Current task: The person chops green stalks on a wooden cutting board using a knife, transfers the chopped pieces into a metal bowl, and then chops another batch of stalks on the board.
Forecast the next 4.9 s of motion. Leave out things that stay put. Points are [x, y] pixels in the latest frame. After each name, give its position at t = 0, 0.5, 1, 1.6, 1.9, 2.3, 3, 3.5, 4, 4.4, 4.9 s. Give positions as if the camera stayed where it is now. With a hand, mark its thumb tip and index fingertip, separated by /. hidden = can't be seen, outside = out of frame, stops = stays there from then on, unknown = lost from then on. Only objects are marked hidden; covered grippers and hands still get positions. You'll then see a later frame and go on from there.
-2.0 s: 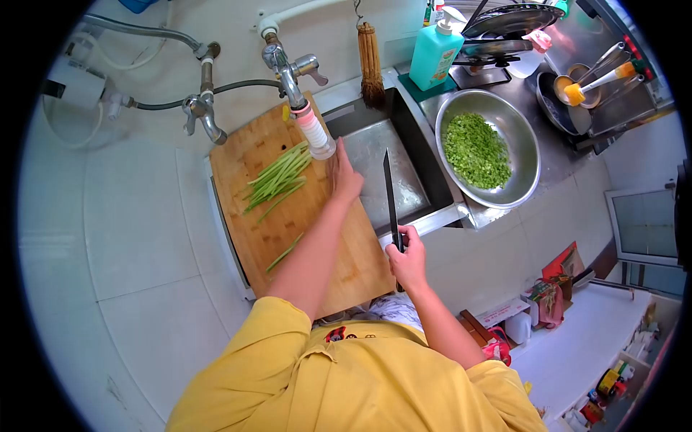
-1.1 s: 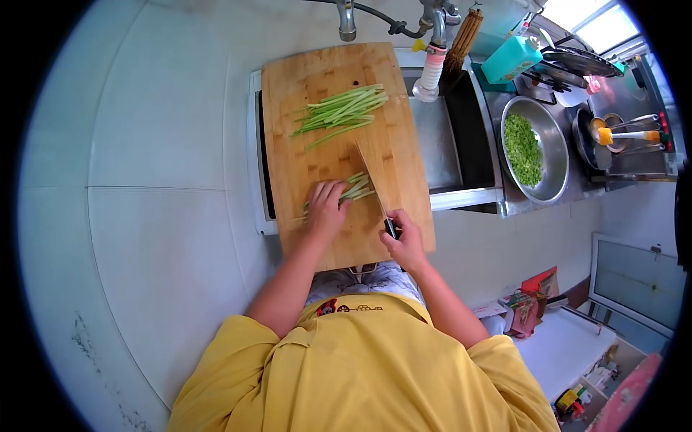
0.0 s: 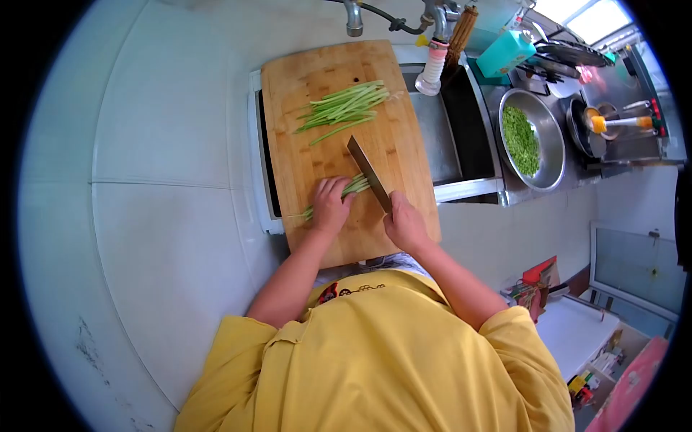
cleaver with black handle: [370, 176] [368, 171] [361, 173] [360, 173] [358, 171] [356, 174] [366, 172] [353, 176] [353, 168] [380, 161] [354, 176]
small bunch of green stalks: [342, 193] [338, 196] [334, 198] [331, 200] stops
left hand: [353, 195]/[350, 182] [355, 193]/[353, 180] [346, 198]/[346, 189] [348, 195]/[345, 186] [347, 193]/[346, 190] [346, 193]/[346, 190] [347, 194]/[347, 190] [346, 193]/[346, 190] [346, 193]/[346, 190] [352, 197]/[350, 189] [343, 201]/[342, 193]
right hand: [391, 214]/[392, 200] [388, 212]/[388, 199] [383, 213]/[382, 202] [382, 214]/[381, 202] [380, 213]/[379, 202] [378, 215]/[376, 203] [380, 211]/[381, 198] [377, 219]/[375, 205] [373, 214]/[374, 196] [399, 205]/[400, 191] [376, 219]/[375, 206]

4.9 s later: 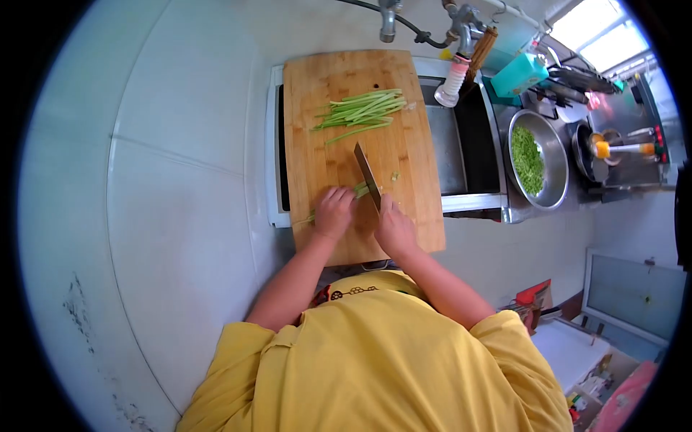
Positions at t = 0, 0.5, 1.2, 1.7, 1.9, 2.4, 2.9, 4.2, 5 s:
right hand: [385, 221]/[385, 209] [385, 219]/[385, 208] [378, 222]/[379, 209] [379, 221]/[382, 207] [378, 221]/[381, 207] [377, 211]/[382, 199] [376, 220]/[378, 201] [388, 208]/[390, 193] [383, 211]/[389, 210]

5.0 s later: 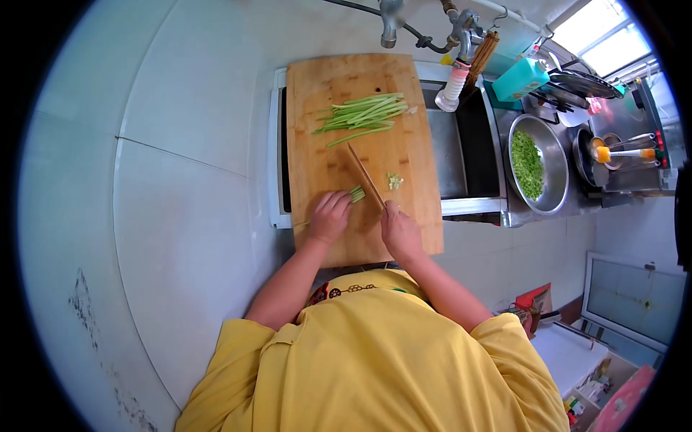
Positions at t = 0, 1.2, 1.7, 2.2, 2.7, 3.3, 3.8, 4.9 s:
cleaver with black handle: [367, 178] [354, 172] [353, 174] [355, 173] [353, 177] [354, 174] [374, 174] [357, 179]
right hand: [383, 214]/[388, 212] [373, 214]/[381, 211] [373, 217]/[380, 213] [371, 211]/[377, 207] [373, 216]/[378, 213] [367, 217]/[375, 205] [387, 213]/[395, 210] [371, 217]/[383, 217]

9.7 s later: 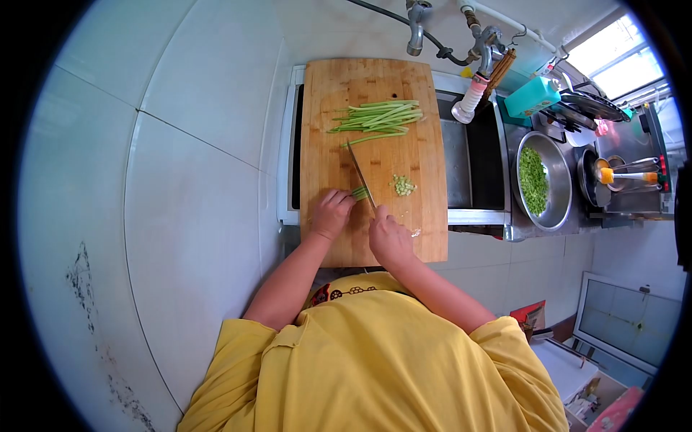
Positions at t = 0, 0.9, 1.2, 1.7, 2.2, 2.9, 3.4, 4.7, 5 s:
cleaver with black handle: [361, 177] [361, 175] [364, 177] [362, 177] [358, 175] [357, 176] [375, 173] [352, 174] [354, 171]
right hand: [374, 225]/[381, 220] [373, 220]/[380, 213] [374, 221]/[383, 216] [371, 219]/[380, 217] [368, 220]/[377, 215] [369, 221]/[376, 212] [381, 216]/[388, 211] [363, 216]/[374, 214] [368, 217]/[373, 211]

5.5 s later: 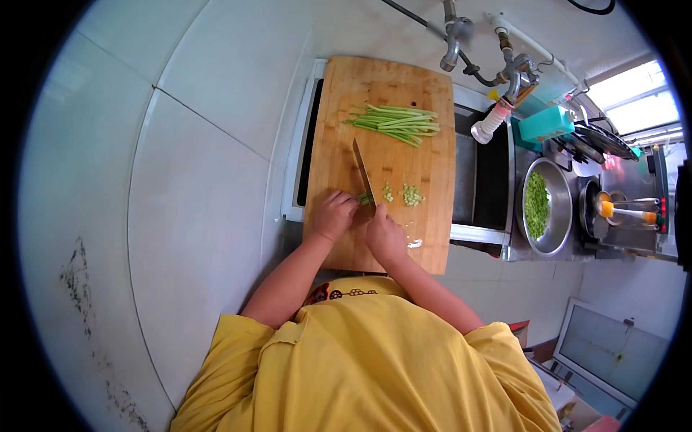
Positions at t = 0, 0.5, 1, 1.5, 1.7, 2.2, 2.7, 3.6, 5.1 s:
cleaver with black handle: [364, 174] [363, 177] [363, 174] [360, 177] [356, 174] [385, 172] [381, 179] [370, 177] [368, 170]
right hand: [374, 222]/[380, 215] [372, 224]/[379, 216] [372, 218]/[378, 213] [372, 219]/[379, 216] [371, 220]/[376, 215] [389, 213]/[396, 209] [390, 220]/[396, 217] [379, 222]/[386, 216] [377, 212]/[384, 211]

